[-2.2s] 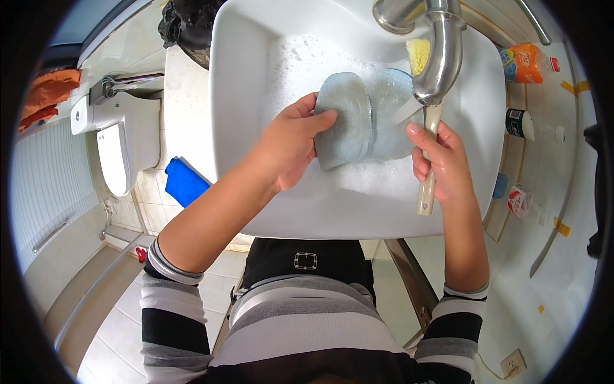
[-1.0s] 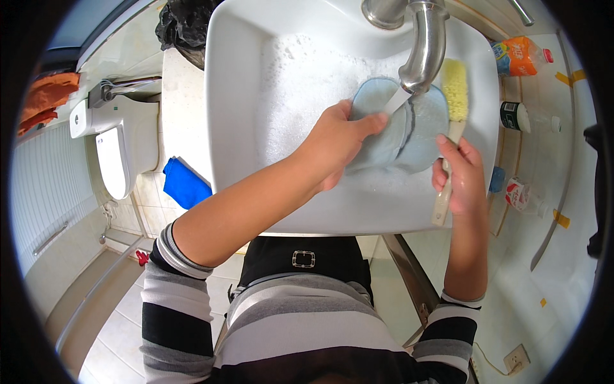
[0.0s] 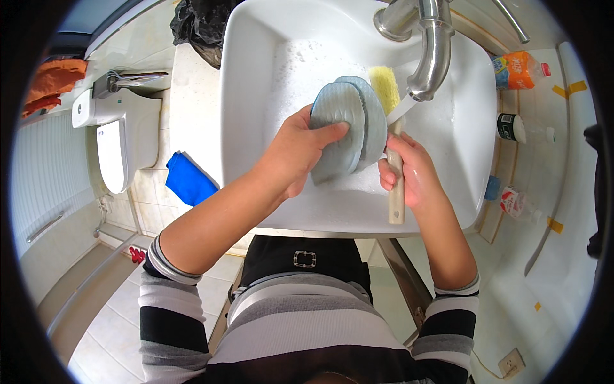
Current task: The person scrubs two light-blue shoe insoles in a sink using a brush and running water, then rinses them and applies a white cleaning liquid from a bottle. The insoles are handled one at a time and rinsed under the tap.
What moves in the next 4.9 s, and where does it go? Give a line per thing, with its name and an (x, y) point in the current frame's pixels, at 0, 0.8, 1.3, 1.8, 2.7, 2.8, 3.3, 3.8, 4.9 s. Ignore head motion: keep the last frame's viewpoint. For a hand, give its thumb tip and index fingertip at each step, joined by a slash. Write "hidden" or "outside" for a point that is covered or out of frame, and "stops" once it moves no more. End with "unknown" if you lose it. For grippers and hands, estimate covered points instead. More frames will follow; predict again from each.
light-blue shoe insole: (338, 130) (360, 132) (375, 132) (371, 122) (382, 109) (384, 108) (382, 115) (379, 116) (389, 120)
light-blue shoe insole: (373, 123) (398, 133) (410, 135) (413, 130) (360, 97) (363, 97) (352, 94) (352, 100) (364, 120)
yellow-bristled scrub brush: (393, 142) (424, 155) (431, 154) (440, 146) (415, 134) (415, 133) (418, 139) (408, 139) (429, 145)
left hand: (347, 124)/(343, 114) (362, 109)/(360, 115) (389, 129)/(385, 118) (381, 113)/(380, 105) (393, 110)/(381, 96) (391, 106)/(382, 93) (380, 98)/(378, 93) (386, 103)/(367, 94) (391, 122)/(379, 105)
right hand: (388, 134)/(384, 143) (408, 144)/(411, 147) (415, 145)/(416, 148) (424, 133)/(425, 140) (396, 126)/(396, 129) (396, 124)/(397, 128) (396, 132)/(400, 139) (386, 136)/(387, 135) (418, 129)/(413, 139)

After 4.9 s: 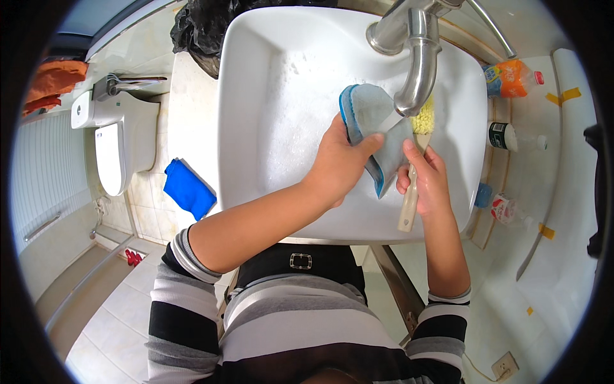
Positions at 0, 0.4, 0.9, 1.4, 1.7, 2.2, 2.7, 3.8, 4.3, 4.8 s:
light-blue shoe insole: (379, 132) (372, 129) (340, 142) (302, 145) (304, 148) (317, 148) (316, 148) (327, 146) (342, 152) (380, 137)
light-blue shoe insole: (355, 132) (345, 129) (316, 145) (280, 159) (284, 161) (296, 162) (295, 161) (304, 158) (317, 159) (356, 136)
yellow-bristled scrub brush: (418, 156) (423, 147) (389, 150) (341, 118) (346, 113) (358, 112) (360, 116) (360, 121) (371, 130) (422, 141)
left hand: (381, 135)/(370, 117) (373, 125)/(362, 109) (334, 136)/(321, 116) (289, 137)/(275, 118) (295, 143)/(283, 121) (306, 144)/(295, 123) (308, 145)/(299, 123) (318, 145)/(307, 122) (335, 146)/(325, 126) (379, 141)/(375, 121)
right hand: (408, 140)/(403, 150) (416, 126)/(408, 138) (383, 151)/(371, 154) (339, 100)/(324, 127) (342, 117)/(340, 125) (359, 129)/(360, 109) (368, 132)/(371, 122) (365, 134)/(368, 124) (373, 129)/(372, 147) (413, 135)/(410, 147)

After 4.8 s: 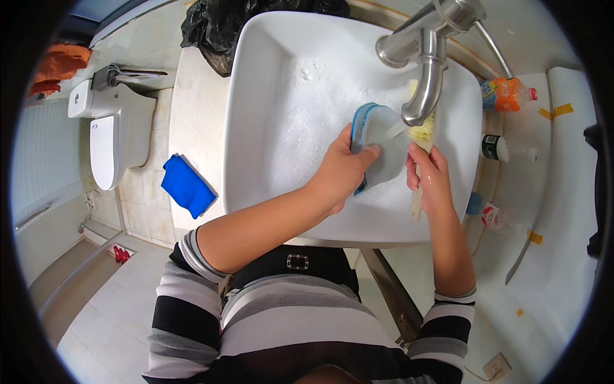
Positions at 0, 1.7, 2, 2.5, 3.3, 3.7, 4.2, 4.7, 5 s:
light-blue shoe insole: (383, 144) (345, 161) (343, 158) (340, 163) (274, 153) (275, 153) (354, 179) (265, 155) (265, 154)
light-blue shoe insole: (360, 142) (377, 166) (416, 164) (423, 165) (435, 166) (432, 165) (384, 150) (296, 135) (296, 135)
yellow-bristled scrub brush: (420, 150) (418, 172) (445, 175) (452, 177) (462, 176) (461, 174) (408, 177) (424, 172) (415, 160)
left hand: (382, 148)/(378, 129) (342, 138)/(363, 147) (316, 125)/(340, 129) (305, 128)/(339, 136) (265, 147)/(269, 133) (266, 148)/(271, 135) (357, 187)/(359, 168) (264, 154)/(266, 140) (263, 152)/(264, 139)
right hand: (412, 144)/(408, 155) (392, 181)/(398, 176) (428, 180)/(428, 177) (438, 178)/(439, 175) (449, 171)/(450, 169) (449, 170)/(451, 167) (397, 173)/(395, 172) (416, 170)/(408, 166) (405, 161)/(403, 158)

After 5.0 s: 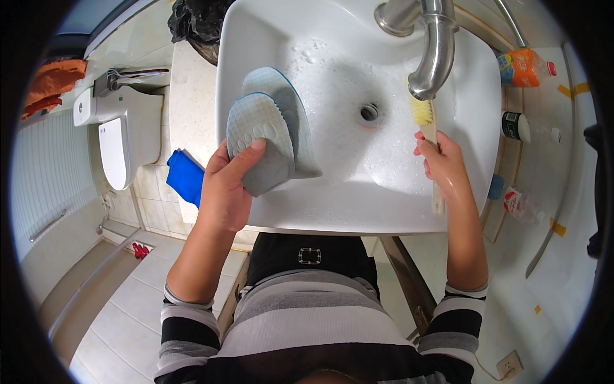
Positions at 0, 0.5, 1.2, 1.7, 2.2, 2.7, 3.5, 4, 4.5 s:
light-blue shoe insole: (260, 143) (259, 142) (275, 144) (274, 143) (273, 143) (321, 159) (347, 148) (306, 107) (308, 119)
light-blue shoe insole: (292, 119) (291, 118) (302, 116) (302, 115) (301, 116) (344, 116) (390, 130) (365, 121) (354, 125)
yellow-bristled scrub brush: (431, 140) (411, 118) (383, 105) (384, 106) (390, 109) (431, 123) stops
left hand: (256, 141)/(259, 126) (257, 142)/(260, 126) (273, 147)/(277, 133) (274, 147)/(277, 129) (270, 144)/(277, 129) (321, 168)/(324, 142) (342, 147)/(349, 133) (311, 102)/(296, 81) (290, 126)/(298, 97)
right hand: (420, 141)/(417, 138) (401, 128)/(402, 125) (375, 116)/(382, 112) (375, 117)/(381, 113) (382, 121)/(387, 112) (425, 128)/(431, 117) (402, 145)/(393, 133) (385, 122)/(375, 113) (371, 116)/(364, 106)

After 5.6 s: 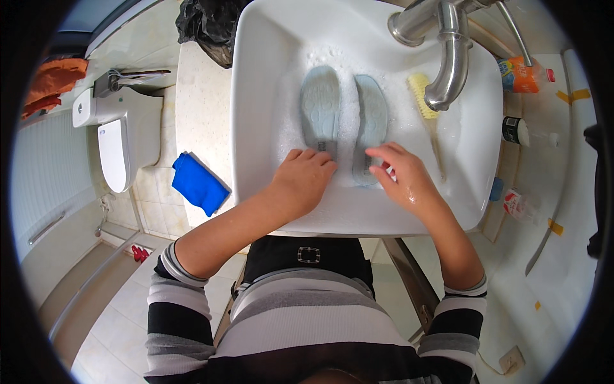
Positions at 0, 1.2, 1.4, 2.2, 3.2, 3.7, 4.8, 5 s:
light-blue shoe insole: (320, 110) (335, 127) (335, 126) (320, 135) (293, 143) (307, 140) (382, 141) (385, 143)
light-blue shoe insole: (370, 127) (366, 133) (368, 133) (350, 133) (323, 133) (340, 131) (401, 140) (402, 137)
left hand: (323, 179)/(331, 166) (330, 115)/(318, 92) (332, 118)/(317, 95) (321, 132)/(314, 121) (290, 142)/(286, 129) (310, 142)/(301, 126) (386, 144)/(374, 128) (392, 139)/(381, 127)
right hand: (376, 168)/(373, 152) (370, 134)/(377, 122) (373, 136)/(379, 122) (361, 146)/(359, 137) (382, 125)/(382, 119) (463, 73)/(462, 52) (415, 111)/(416, 83) (401, 100)/(397, 93)

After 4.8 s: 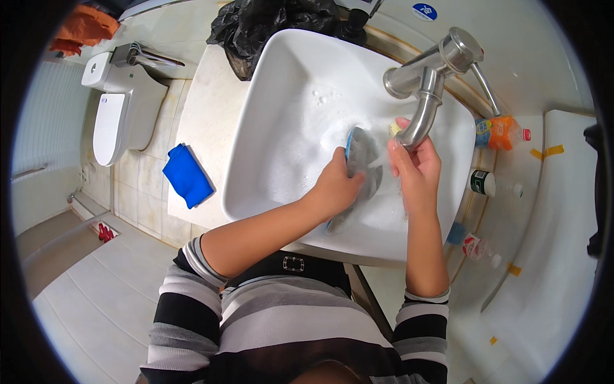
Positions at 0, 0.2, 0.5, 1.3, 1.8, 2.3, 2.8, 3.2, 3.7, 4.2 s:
light-blue shoe insole: (358, 173) (360, 175) (360, 183) (358, 170) (329, 166) (330, 188) (360, 171) (321, 171) (361, 176) (371, 176)
light-blue shoe insole: (374, 175) (376, 173) (378, 169) (385, 161) (348, 146) (344, 166) (377, 150) (323, 157) (391, 172) (362, 182)
left hand: (361, 175)/(353, 162) (366, 172)/(359, 161) (366, 170)/(362, 163) (359, 170)/(362, 162) (323, 158)/(327, 155) (324, 189)/(327, 182) (355, 172)/(356, 163) (317, 175)/(321, 168) (356, 191)/(359, 168) (366, 187)/(368, 172)
right hand: (389, 151)/(395, 129) (381, 141)/(378, 135) (376, 137)/(370, 137) (377, 159)/(387, 147) (341, 152)/(342, 128) (343, 169)/(337, 146) (375, 153)/(370, 135) (328, 161)/(317, 144) (402, 169)/(404, 157) (385, 156)/(385, 144)

